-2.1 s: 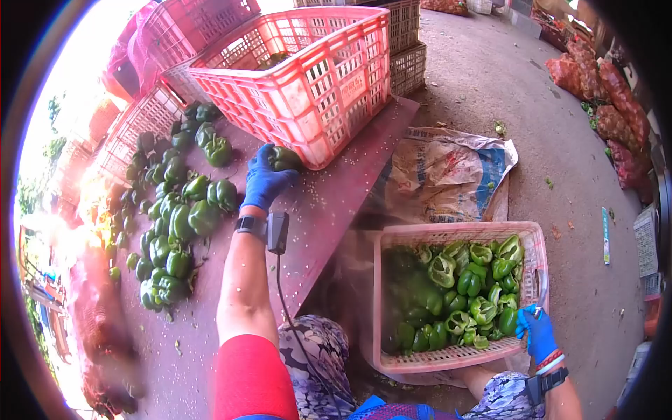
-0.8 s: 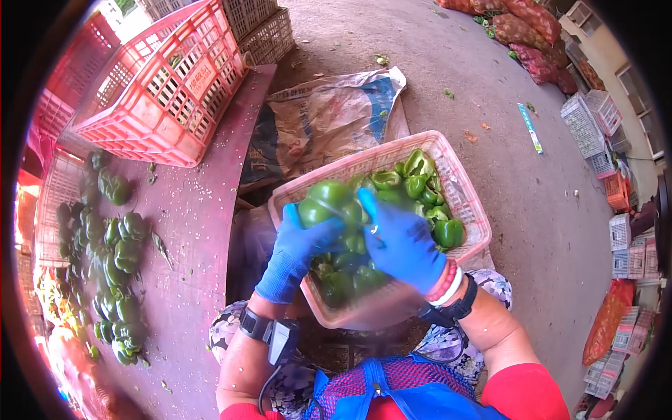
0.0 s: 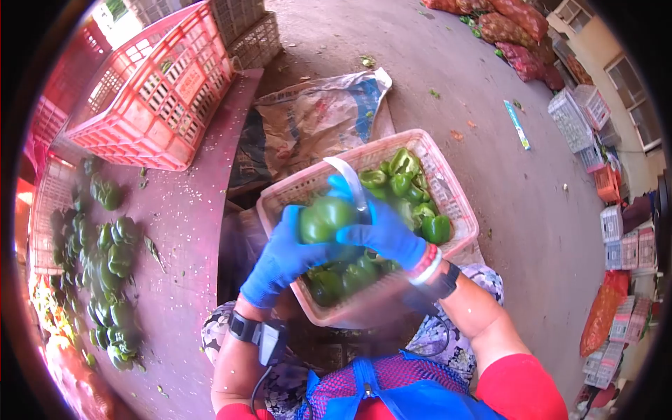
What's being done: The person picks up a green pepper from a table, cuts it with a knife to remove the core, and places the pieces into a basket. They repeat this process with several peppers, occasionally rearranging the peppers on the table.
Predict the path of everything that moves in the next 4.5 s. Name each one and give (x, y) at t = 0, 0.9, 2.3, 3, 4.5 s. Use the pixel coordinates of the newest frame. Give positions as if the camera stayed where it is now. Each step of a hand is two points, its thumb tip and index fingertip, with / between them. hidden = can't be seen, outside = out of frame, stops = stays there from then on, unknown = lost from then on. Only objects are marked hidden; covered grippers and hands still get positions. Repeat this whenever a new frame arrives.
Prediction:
curved knife: (357, 194) (393, 179) (364, 194) (321, 276) (338, 210)
green pepper: (327, 220) (287, 181) (339, 224) (270, 184) (325, 222)
left hand: (334, 245)/(315, 215) (286, 195)/(275, 166) (335, 234)/(342, 219) (288, 174)/(284, 177) (332, 238)/(319, 234)
right hand: (341, 225)/(335, 188) (377, 210)/(376, 190) (347, 216)/(338, 225) (332, 292)/(330, 277) (323, 229)/(332, 223)

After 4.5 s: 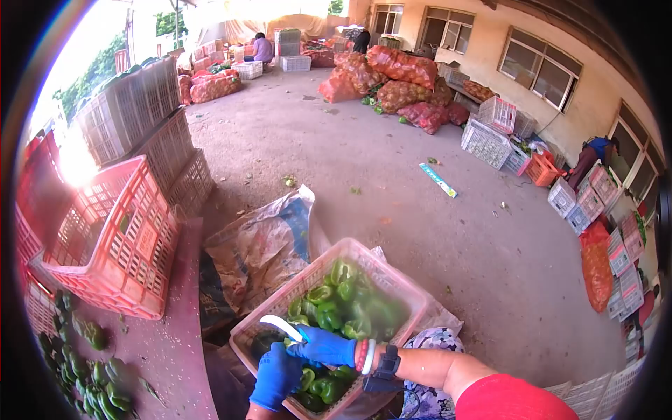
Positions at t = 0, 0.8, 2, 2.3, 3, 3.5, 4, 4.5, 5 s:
curved knife: (294, 333) (308, 312) (295, 345) (297, 325) (287, 337) (307, 341) (325, 324) (328, 318) (297, 332)
green pepper: (288, 344) (292, 329) hidden hidden hidden hidden hidden hidden hidden
green pepper: (116, 371) (116, 371) (116, 371) (119, 371) (268, 350) (291, 345) (303, 351) (302, 342) hidden
left hand: (298, 355)/(286, 355) (303, 342)/(281, 320) outside (117, 370)/(100, 363) (275, 370)/(244, 330) (291, 358)/(279, 338) (283, 366)/(285, 342) (298, 351)/(295, 335) (317, 342)/(314, 338)
right hand: (287, 351)/(293, 344) (298, 315)/(292, 323) (301, 362)/(304, 359) (289, 330)/(288, 332) (279, 355)/(265, 342) (297, 362)/(283, 328) (319, 347)/(299, 326) (318, 341)/(306, 315) (309, 337)/(309, 331)

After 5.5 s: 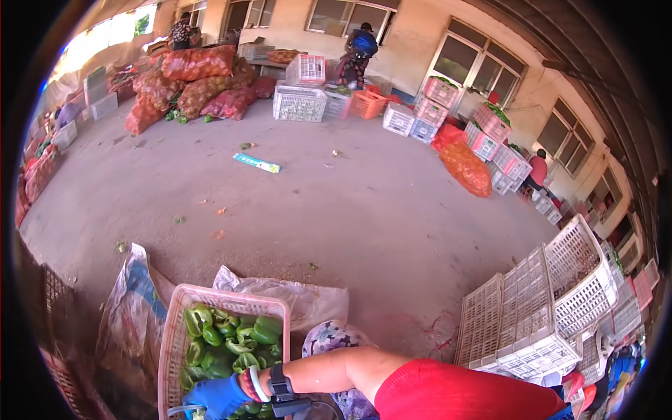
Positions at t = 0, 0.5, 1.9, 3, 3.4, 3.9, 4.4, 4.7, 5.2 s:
curved knife: (187, 408) (190, 419) (172, 402) outside outside outside (193, 397) (186, 379) (188, 403)
left hand: outside/(192, 412) outside/(198, 414) outside unknown
right hand: outside/(192, 418) (211, 418)/(197, 407) (170, 412)/(180, 419) outside outside outside (209, 413)/(194, 408) (191, 385)/(180, 386) outside

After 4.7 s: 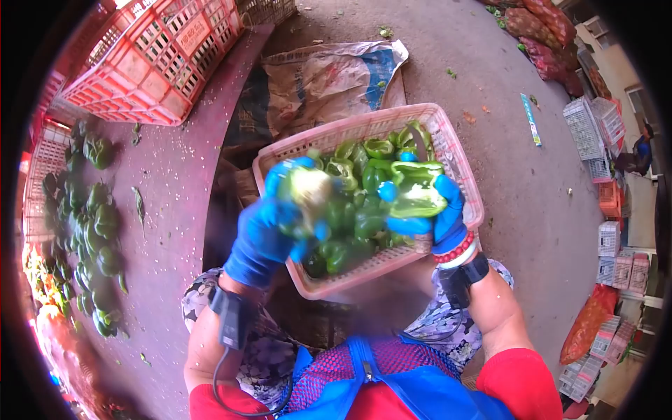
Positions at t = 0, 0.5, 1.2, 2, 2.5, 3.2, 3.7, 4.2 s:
curved knife: (428, 163) (385, 172) (407, 159) (384, 178) (373, 195) (395, 182) (406, 160) (361, 188)
green pepper: (307, 196) (354, 215) (320, 175) (340, 163) (343, 178) (323, 189) (331, 183) (336, 208)
left hand: (290, 208)/(306, 160) (342, 200)/(353, 190) (297, 154)/(331, 145) (325, 163)/(336, 148) (361, 196)/(337, 161) (325, 186)/(329, 163) (344, 194)/(340, 183) (354, 218)/(336, 206)
right hand: (439, 173)/(397, 155) (364, 184)/(364, 195) (380, 164)/(374, 161) (360, 181)/(357, 174) (364, 206)/(368, 162) (370, 193)/(364, 199) (378, 174)/(373, 166) (342, 199)/(349, 192)

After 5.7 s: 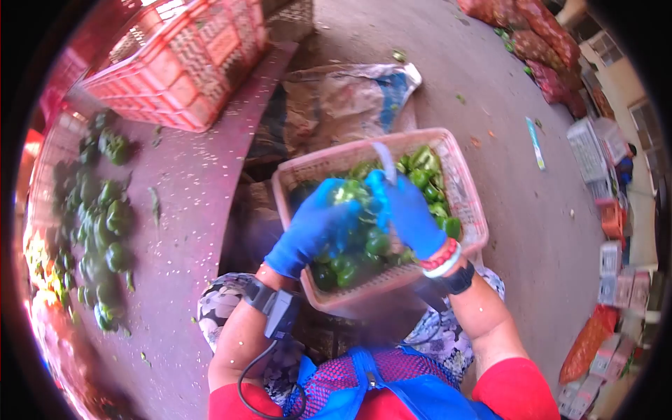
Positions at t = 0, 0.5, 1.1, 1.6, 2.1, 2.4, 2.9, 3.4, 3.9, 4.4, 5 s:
curved knife: (391, 176) (370, 202) (352, 207) (330, 217) (361, 196) (404, 171) (382, 183) (338, 235) (360, 215) (365, 217) (432, 184)
green pepper: (350, 194) (170, 382) hidden hidden hidden hidden hidden hidden hidden hidden hidden
green pepper: (117, 256) (117, 256) (117, 256) (117, 256) (117, 256) (117, 256) (120, 255) (274, 207) (320, 201) (337, 228) (297, 182)
small green pepper scrap: (130, 280) (130, 280) (130, 280) (132, 270) (142, 255) hidden hidden hidden hidden hidden hidden
left hand: (357, 202)/(358, 190) (179, 386)/(175, 375) (114, 305)/(99, 304) (131, 281)/(126, 275) (149, 265)/(146, 265) (180, 208)/(170, 202) (126, 255)/(114, 245) (286, 230)/(268, 192) (332, 224)/(311, 187) (352, 250)/(339, 205) (300, 193)/(305, 177)
right hand: (376, 178)/(369, 188) (360, 187)/(353, 198) (348, 200)/(342, 208) (321, 209)/(324, 221) (353, 189)/(348, 197) (394, 156)/(389, 158) (370, 177)/(362, 178) (324, 234)/(326, 181) (353, 222)/(359, 176) (344, 258)/(325, 197) (427, 187)/(387, 187)

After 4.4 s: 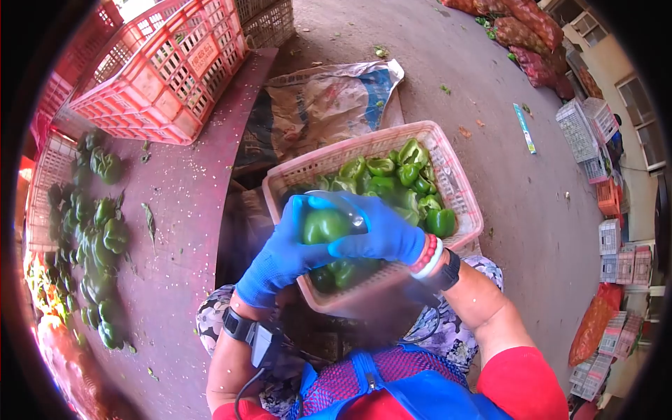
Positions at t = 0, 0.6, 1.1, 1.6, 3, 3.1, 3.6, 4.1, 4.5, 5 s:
curved knife: (352, 215) (417, 175) (370, 187) (347, 177) (371, 165) (369, 170) (356, 192) (366, 178) (366, 195) (344, 199)
green pepper: (326, 228) (283, 186) (345, 197) (332, 181) (341, 174) (315, 171) (332, 194) (341, 196) (190, 272) hidden
left hand: (343, 249)/(326, 206) (287, 197)/(291, 181) (350, 199)/(346, 181) (334, 179)/(333, 174) (347, 209)/(350, 186) (343, 202)/(337, 179) (339, 203)/(341, 187) (333, 201)/(349, 203) (185, 285)/(196, 243) (145, 369)/(145, 370)
right hand: (334, 258)/(311, 199) (412, 179)/(373, 182) (348, 209)/(346, 193) (337, 206)/(349, 190) (348, 186)/(364, 181) (374, 161)/(387, 159) (349, 179)/(344, 202) (354, 167)/(342, 186) (351, 204)/(350, 200) (335, 180)/(323, 188)

